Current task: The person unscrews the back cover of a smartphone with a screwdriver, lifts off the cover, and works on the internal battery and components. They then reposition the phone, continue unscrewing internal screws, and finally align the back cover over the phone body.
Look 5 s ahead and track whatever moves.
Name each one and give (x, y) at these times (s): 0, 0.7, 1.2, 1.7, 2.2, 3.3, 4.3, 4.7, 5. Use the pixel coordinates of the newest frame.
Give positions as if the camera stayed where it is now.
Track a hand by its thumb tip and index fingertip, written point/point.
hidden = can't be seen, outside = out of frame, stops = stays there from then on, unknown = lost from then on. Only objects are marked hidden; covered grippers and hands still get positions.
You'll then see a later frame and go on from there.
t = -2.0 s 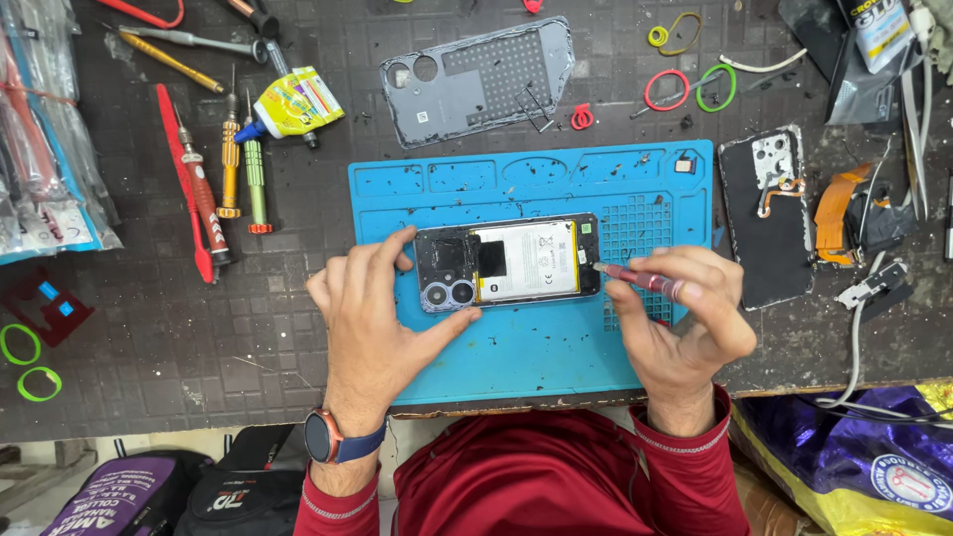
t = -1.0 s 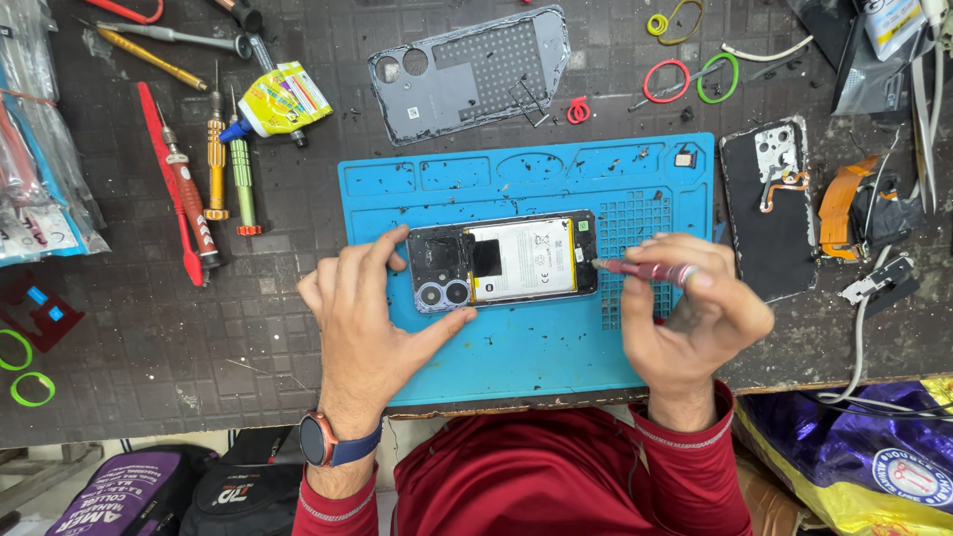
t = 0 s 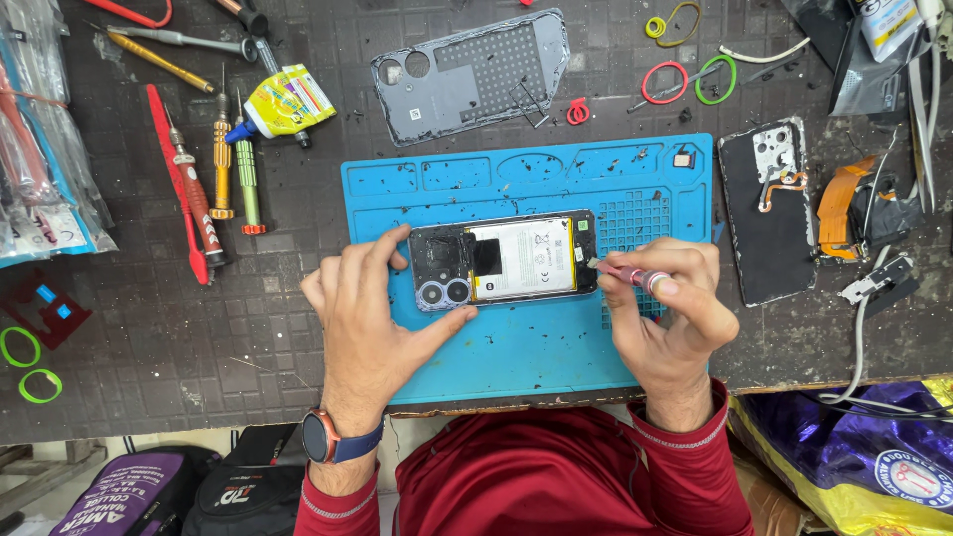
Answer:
red metal precision screwdriver: (631, 275) (631, 270) (633, 270) (637, 267) (647, 264) (628, 271) (676, 264) (680, 264) (691, 259)
right hand: (600, 263)/(662, 278) (605, 261)/(668, 268) (605, 260)/(668, 273) (605, 262)/(677, 269) (615, 262)/(690, 266) (609, 266)/(666, 273) (639, 261)/(728, 265) (644, 261)/(735, 266) (652, 261)/(765, 243)

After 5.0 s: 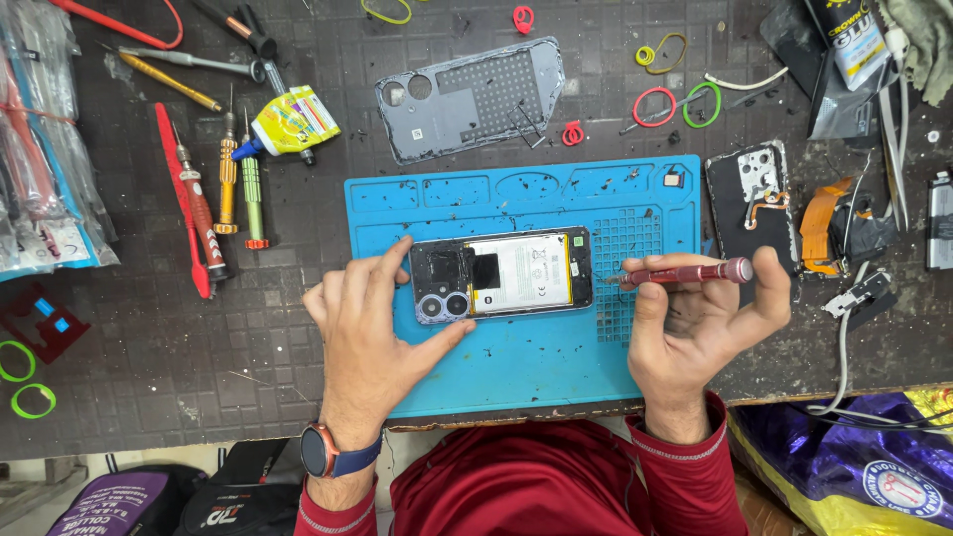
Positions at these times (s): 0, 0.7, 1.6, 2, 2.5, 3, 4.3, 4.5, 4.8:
opened smartphone with exposed battery: (502, 275) (502, 277) (506, 287) (517, 301) (530, 308) (485, 310) (526, 303) stops
red metal precision screwdriver: (682, 274) (698, 268) (724, 280) (634, 293) (669, 306) (636, 349) (536, 192) (531, 190) (551, 181)
left hand: (467, 328)/(406, 240) (470, 331)/(406, 243) (468, 335)/(406, 266) (467, 332)/(426, 286) (453, 345)/(374, 269) (455, 331)/(455, 275) (561, 357)/(569, 258) (561, 357)/(565, 263) (558, 356)/(564, 265)
right hand: (644, 276)/(751, 259) (664, 272)/(757, 246) (714, 281)/(738, 254) (588, 291)/(600, 268) (616, 314)/(617, 295) (645, 363)/(617, 345) (547, 197)/(540, 177) (542, 197)/(535, 177) (562, 185)/(555, 167)

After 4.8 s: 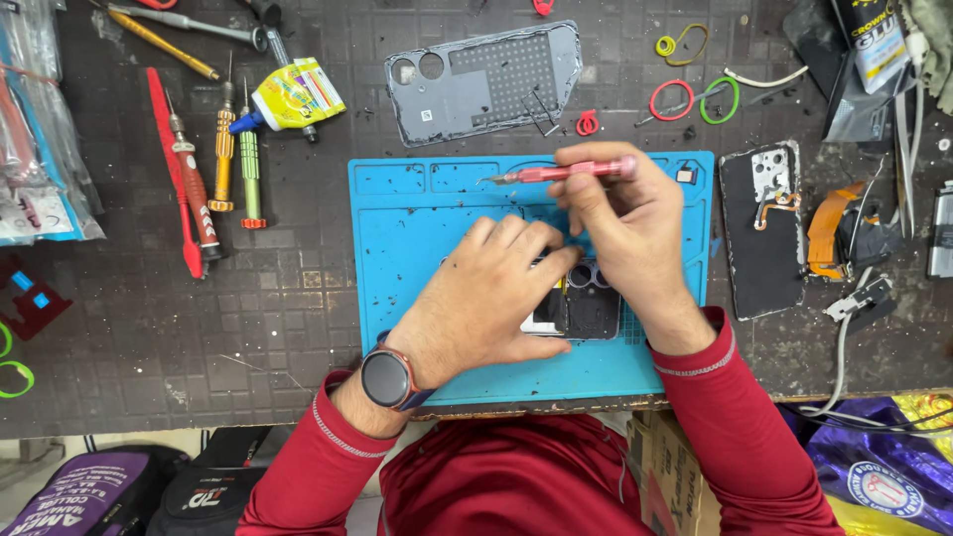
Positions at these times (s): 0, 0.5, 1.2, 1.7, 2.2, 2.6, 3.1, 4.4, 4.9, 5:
opened smartphone with exposed battery: (532, 298) (512, 282) stops
red metal precision screwdriver: (563, 171) (711, 221) (626, 259) (626, 259) (626, 259) (634, 259) (669, 273) (663, 288) (656, 296) (653, 296)
left hand: (561, 350)/(572, 258) (546, 335)/(549, 238) (544, 269)/(536, 247) (541, 266)/(539, 251) (541, 266)/(538, 250) (540, 266)/(538, 250) (540, 264)/(537, 251) (537, 255)/(533, 241) stops
right hand: (575, 176)/(568, 157) (744, 231)/(724, 208) (641, 262)/(631, 244) (642, 264)/(632, 245) (640, 264)/(631, 246) (649, 263)/(637, 247) (687, 285)/(676, 267) (647, 288)/(731, 289) (639, 293)/(720, 292) (636, 294)/(716, 292)

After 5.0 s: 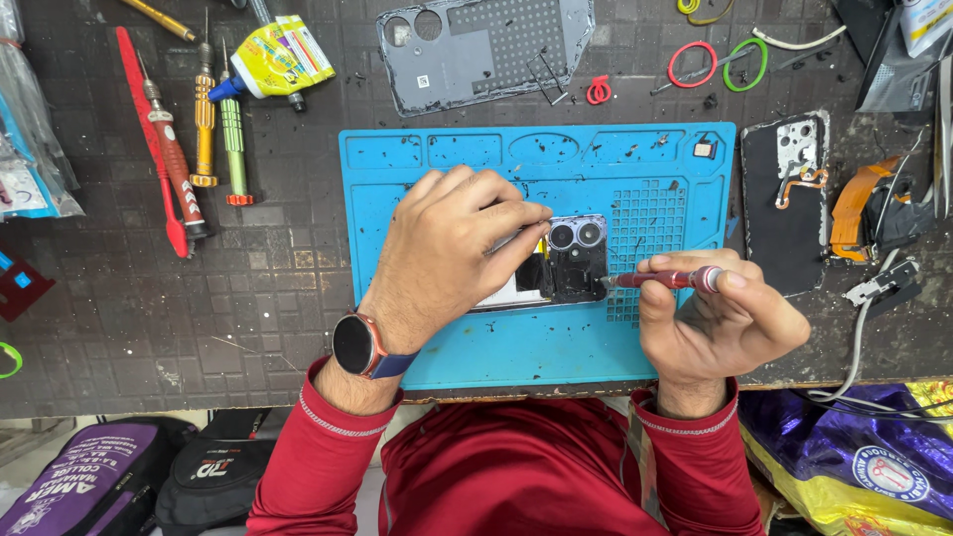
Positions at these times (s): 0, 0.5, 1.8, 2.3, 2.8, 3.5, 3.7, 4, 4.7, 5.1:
red metal precision screwdriver: (666, 280) (670, 268) (653, 269) (635, 279) (622, 283) (631, 280) (640, 279) (619, 269) (629, 267) (633, 266)
left hand: (542, 234)/(538, 220) (542, 233)/(540, 219) (548, 239)/(547, 223) (564, 255)/(569, 238) (555, 254)/(568, 234) (557, 251)/(570, 230) (549, 251)/(564, 228) (552, 237)/(564, 217) (558, 240)/(566, 222) (563, 246)/(566, 229)
right hand: (647, 277)/(734, 277) (652, 264)/(746, 275) (632, 267)/(699, 268) (621, 280)/(666, 285) (604, 298)/(642, 295) (622, 277)/(662, 286) (637, 276)/(673, 285) (610, 268)/(645, 272) (624, 267)/(662, 265) (623, 275)/(678, 264)

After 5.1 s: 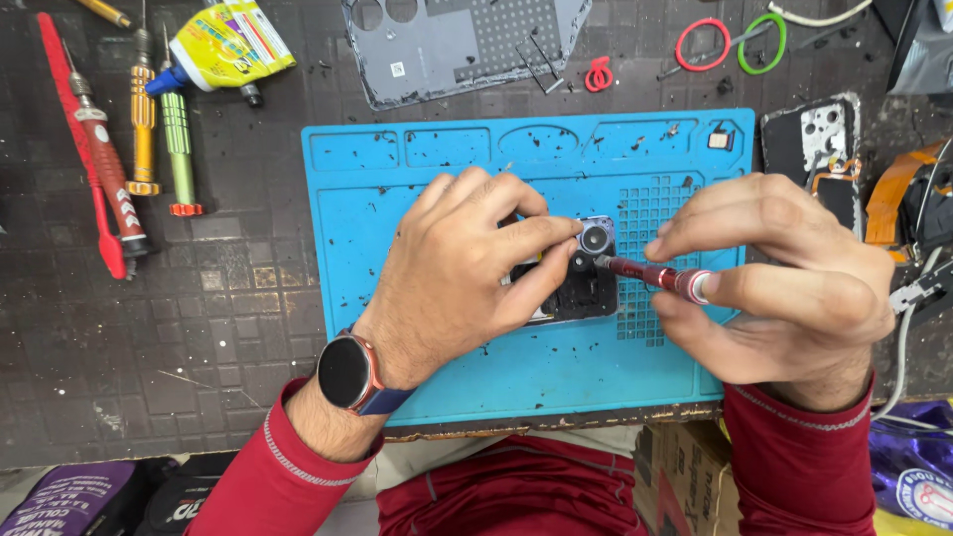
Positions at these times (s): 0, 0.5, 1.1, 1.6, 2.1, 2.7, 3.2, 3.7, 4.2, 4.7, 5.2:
red metal precision screwdriver: (652, 274) (655, 275) (647, 277) (649, 276) (709, 282) (699, 286) (703, 283) (712, 280) (703, 290) (702, 284) (678, 242)
left hand: (566, 253)/(568, 233) (557, 254)/(560, 240) (549, 251)/(530, 257) (551, 252)/(559, 239) (570, 254)/(564, 233) (569, 268)/(575, 236) (569, 270)/(576, 237) (573, 274)/(578, 242) (573, 273)/(576, 243) (587, 288)/(581, 228) (588, 301)/(572, 223)
right hand: (639, 285)/(711, 269) (632, 281)/(701, 270) (627, 299)/(692, 275) (623, 285)/(679, 272) (682, 289)/(766, 287) (717, 297)/(803, 294) (722, 302)/(795, 288) (739, 297)/(809, 281) (706, 306)/(801, 286) (715, 294)/(807, 271) (696, 242)/(778, 234)

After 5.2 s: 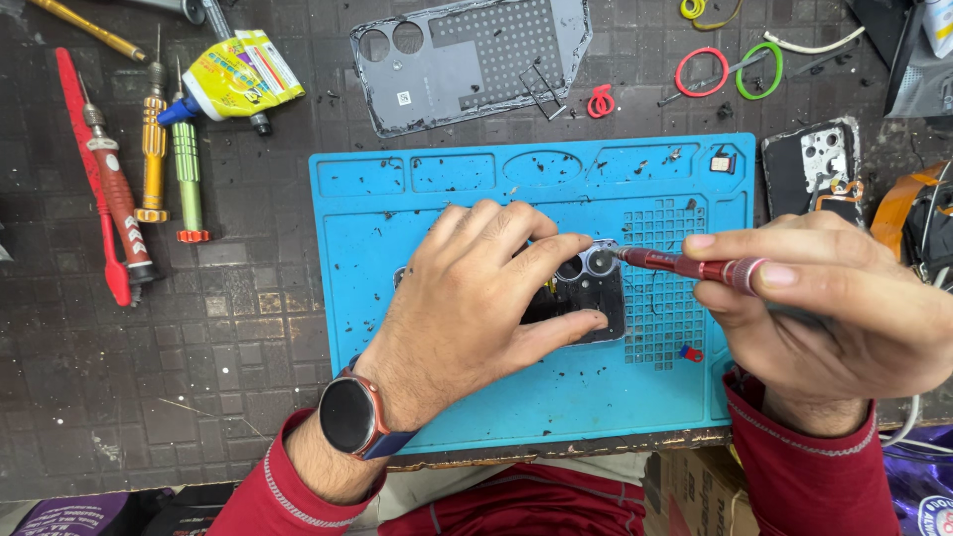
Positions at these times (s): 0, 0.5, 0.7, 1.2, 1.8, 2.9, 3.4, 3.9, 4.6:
red metal precision screwdriver: (685, 265) (670, 263) (666, 261) (662, 263) (664, 265) (662, 273) (659, 275) (657, 261) (655, 259)
left hand: (596, 325)/(578, 247) (582, 315)/(575, 250) (581, 317)/(575, 251) (583, 317)/(575, 249) (583, 314)/(580, 253) (580, 302)/(586, 250) stops
right hand: (704, 265)/(787, 257) (678, 262)/(735, 257) (678, 256)/(728, 252) (669, 261)/(725, 254) (667, 265)/(719, 260) (669, 269)/(718, 273) (660, 272)/(714, 274) (665, 273)/(715, 252) (652, 269)/(710, 254)

